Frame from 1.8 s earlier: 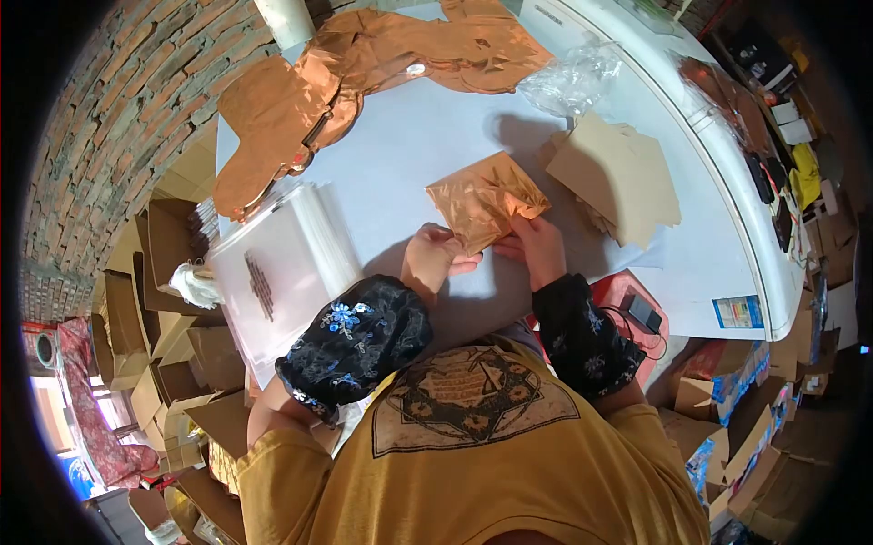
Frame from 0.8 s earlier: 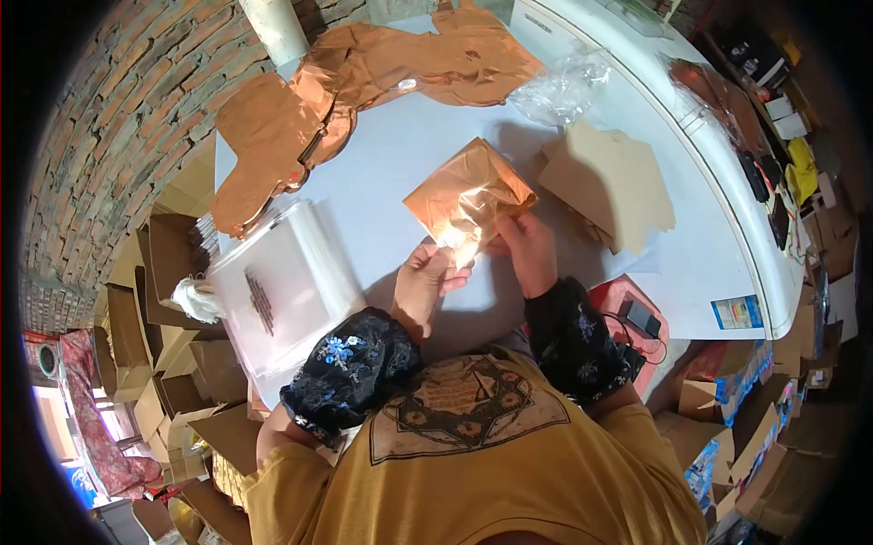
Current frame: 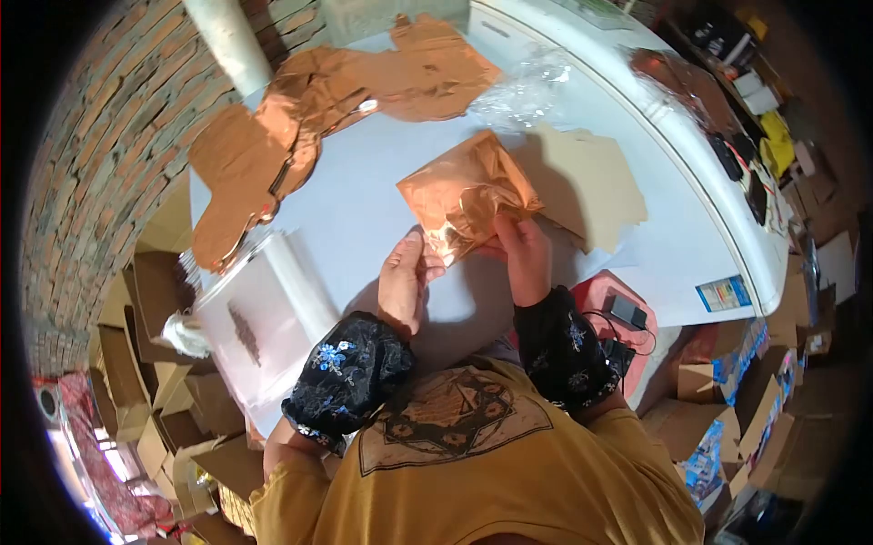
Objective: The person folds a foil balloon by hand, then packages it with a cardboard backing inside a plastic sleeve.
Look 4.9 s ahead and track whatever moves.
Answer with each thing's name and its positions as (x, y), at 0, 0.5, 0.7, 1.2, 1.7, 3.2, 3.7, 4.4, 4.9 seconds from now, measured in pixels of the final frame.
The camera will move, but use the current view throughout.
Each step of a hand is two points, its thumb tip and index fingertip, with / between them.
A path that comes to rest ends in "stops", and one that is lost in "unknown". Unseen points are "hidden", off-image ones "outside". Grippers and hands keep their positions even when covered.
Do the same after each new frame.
folded copper foil balloon: (468, 195) (567, 183) (565, 180) (399, 228) (404, 229) (394, 239) (396, 239) stops
tan cardboard backing card: (584, 184) (561, 180) (555, 171) (385, 242) (388, 244) (394, 240) stops
small white sticker: (367, 105) (367, 105) (367, 105) (367, 105) (367, 105) (367, 105) (367, 105) (368, 106) (372, 155)
left hand: (421, 235)/(433, 238) (513, 184)/(516, 182) (492, 198)/(491, 198) (381, 285)/(378, 287) (360, 289)/(346, 289) (418, 280)/(407, 243) (410, 276)/(405, 246) stops
right hand: (504, 214)/(492, 209) (602, 209)/(583, 192) (588, 205)/(574, 195) (427, 233)/(425, 240) (434, 240)/(428, 247) (394, 235)/(378, 209) (394, 242)/(382, 214) (373, 106)/(375, 102) (367, 155)/(372, 152)

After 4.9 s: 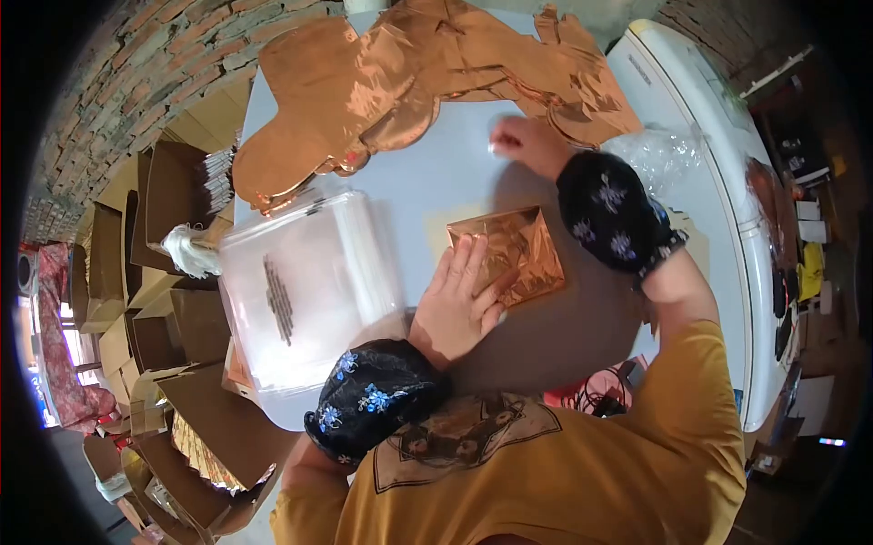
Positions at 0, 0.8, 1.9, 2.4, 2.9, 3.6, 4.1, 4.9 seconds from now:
left hand: (500, 305)/(514, 269) (499, 303)/(516, 269) (496, 300)/(498, 267) (453, 311)/(461, 301) (473, 290)/(470, 299) (476, 286)/(470, 290) (470, 284)/(450, 276) (465, 261)/(464, 250)
right hand: (495, 149)/(500, 146) (498, 225)/(505, 221) (498, 250)/(501, 219) stops

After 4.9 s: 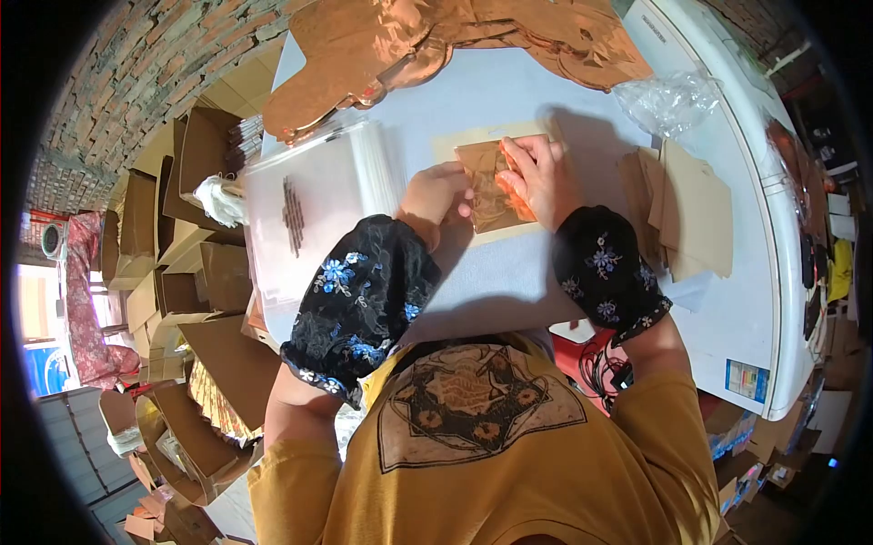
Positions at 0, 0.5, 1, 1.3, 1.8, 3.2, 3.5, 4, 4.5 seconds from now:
left hand: (470, 177)/(471, 172) (474, 165)/(477, 175) (467, 167)/(453, 159) (476, 191)/(475, 172) (467, 215)/(471, 178) (476, 195)/(480, 187) (468, 206)/(460, 186) (477, 229)/(471, 213) (484, 223)/(476, 206)

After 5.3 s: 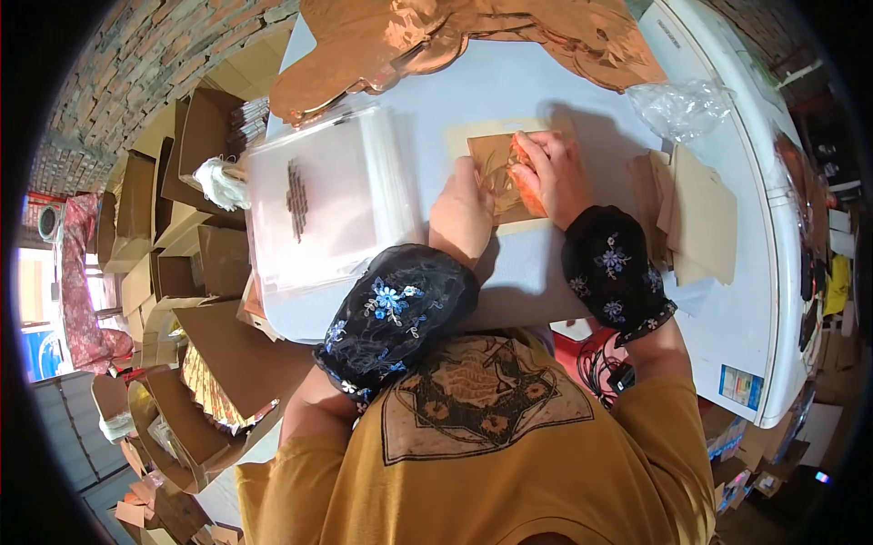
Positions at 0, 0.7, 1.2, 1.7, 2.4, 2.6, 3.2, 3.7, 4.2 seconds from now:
folded copper foil balloon: (511, 177) (508, 178) (510, 180) (528, 177) (533, 171) (532, 172) (539, 173) (591, 192) (621, 251)
tan cardboard backing card: (511, 177) (511, 177) (511, 177) (511, 177) (531, 169) (530, 171) (539, 171) (588, 190) (615, 245)
clear plastic sleeve with printed warning: (322, 196) (322, 196) (322, 196) (322, 196) (322, 196) (322, 196) (322, 196) (382, 214) (474, 189)
left hand: (483, 191)/(473, 169) (508, 203)/(503, 157) (522, 214)/(506, 157) (520, 213)/(507, 155) (520, 212)/(507, 156) (519, 212)/(509, 155) (451, 159)/(438, 114) (455, 251)/(456, 212) (491, 243)/(492, 210)
right hand: (519, 168)/(520, 138) (519, 171)/(521, 138) (517, 171)/(521, 139) (576, 138)/(565, 130) (573, 201)/(558, 195) (553, 203)/(548, 193) (562, 207)/(561, 201) (619, 235)/(620, 214) (650, 288)/(642, 265)

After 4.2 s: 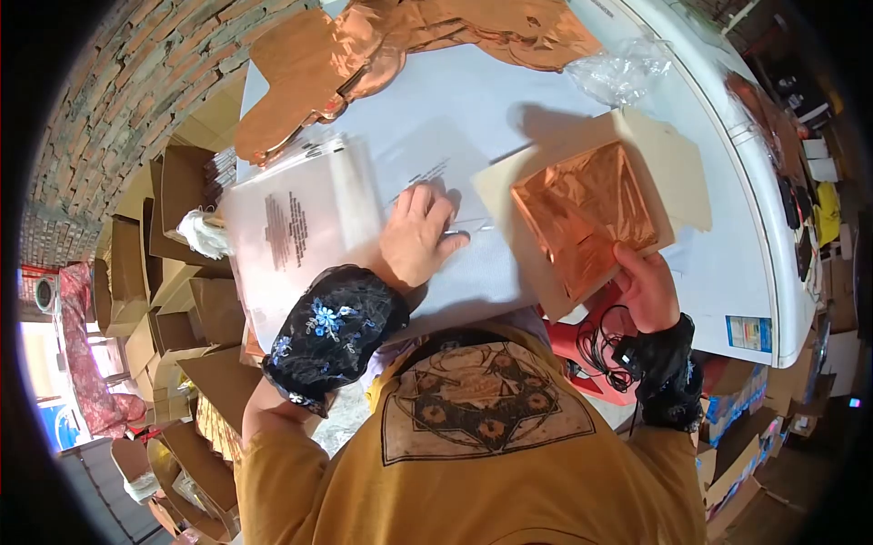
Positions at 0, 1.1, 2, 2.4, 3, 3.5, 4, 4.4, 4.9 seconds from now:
folded copper foil balloon: (584, 218) (525, 252) (526, 262) (505, 240) (492, 223) (490, 216) (492, 205) (502, 201) (491, 194)
tan cardboard backing card: (577, 214) (522, 254) (523, 262) (502, 241) (488, 224) (486, 217) (488, 206) (498, 202) (487, 195)
clear plastic sleeve with printed warning: (430, 191) (431, 195) (429, 192) (422, 195) (420, 178) (423, 178) (435, 169) (447, 160) (448, 155)
left hand: (457, 239)/(451, 207) (445, 238)/(440, 221) (450, 236)/(445, 214) (448, 242)/(445, 220) (446, 235)/(420, 189) (443, 238)/(420, 194) (442, 234)/(416, 192) (429, 245)/(415, 199) (439, 221)/(419, 173)
right hand: (620, 247)/(609, 228) (564, 265)/(555, 253) (568, 272)/(562, 267) (538, 248)/(530, 239) (524, 230)/(517, 219) (523, 219)/(517, 210) (527, 212)/(520, 203) (539, 212)/(534, 205) (524, 206)/(520, 197)

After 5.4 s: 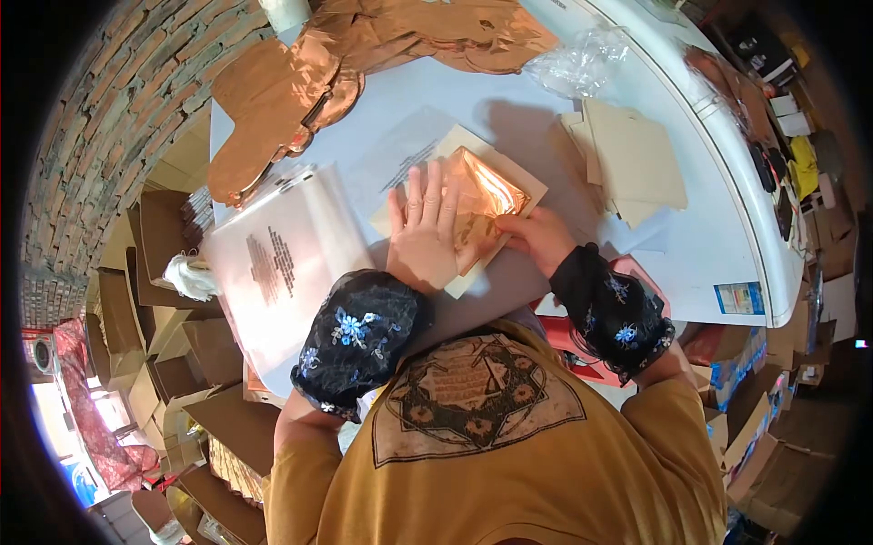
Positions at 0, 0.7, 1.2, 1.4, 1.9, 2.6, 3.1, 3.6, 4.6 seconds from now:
folded copper foil balloon: (467, 208) (457, 214) (475, 263) (475, 261) (479, 266) (477, 260) (472, 275) (476, 281) (477, 255)
tan cardboard backing card: (461, 210) (451, 212) (469, 259) (471, 257) (475, 263) (474, 257) (469, 270) (472, 275) (472, 252)
clear plastic sleeve with printed warning: (435, 184) (430, 189) (453, 225) (460, 227) (469, 236) (467, 234) (464, 247) (469, 261) (469, 241)
left hand: (483, 243)/(450, 178) (474, 271)/(446, 191) (464, 323)/(456, 243) (433, 264)/(410, 209) (400, 237)/(377, 223) (403, 251)/(407, 242) (404, 262)/(408, 245) (409, 276)/(406, 259) (426, 322)/(400, 253)
right hand: (499, 219)/(491, 213) (484, 163)/(492, 158) (518, 228)/(526, 223) (528, 224)/(531, 230) (535, 225)/(527, 227) (537, 211)/(524, 220) (537, 240)/(523, 256) (539, 262)/(527, 276) (540, 291)/(540, 229)

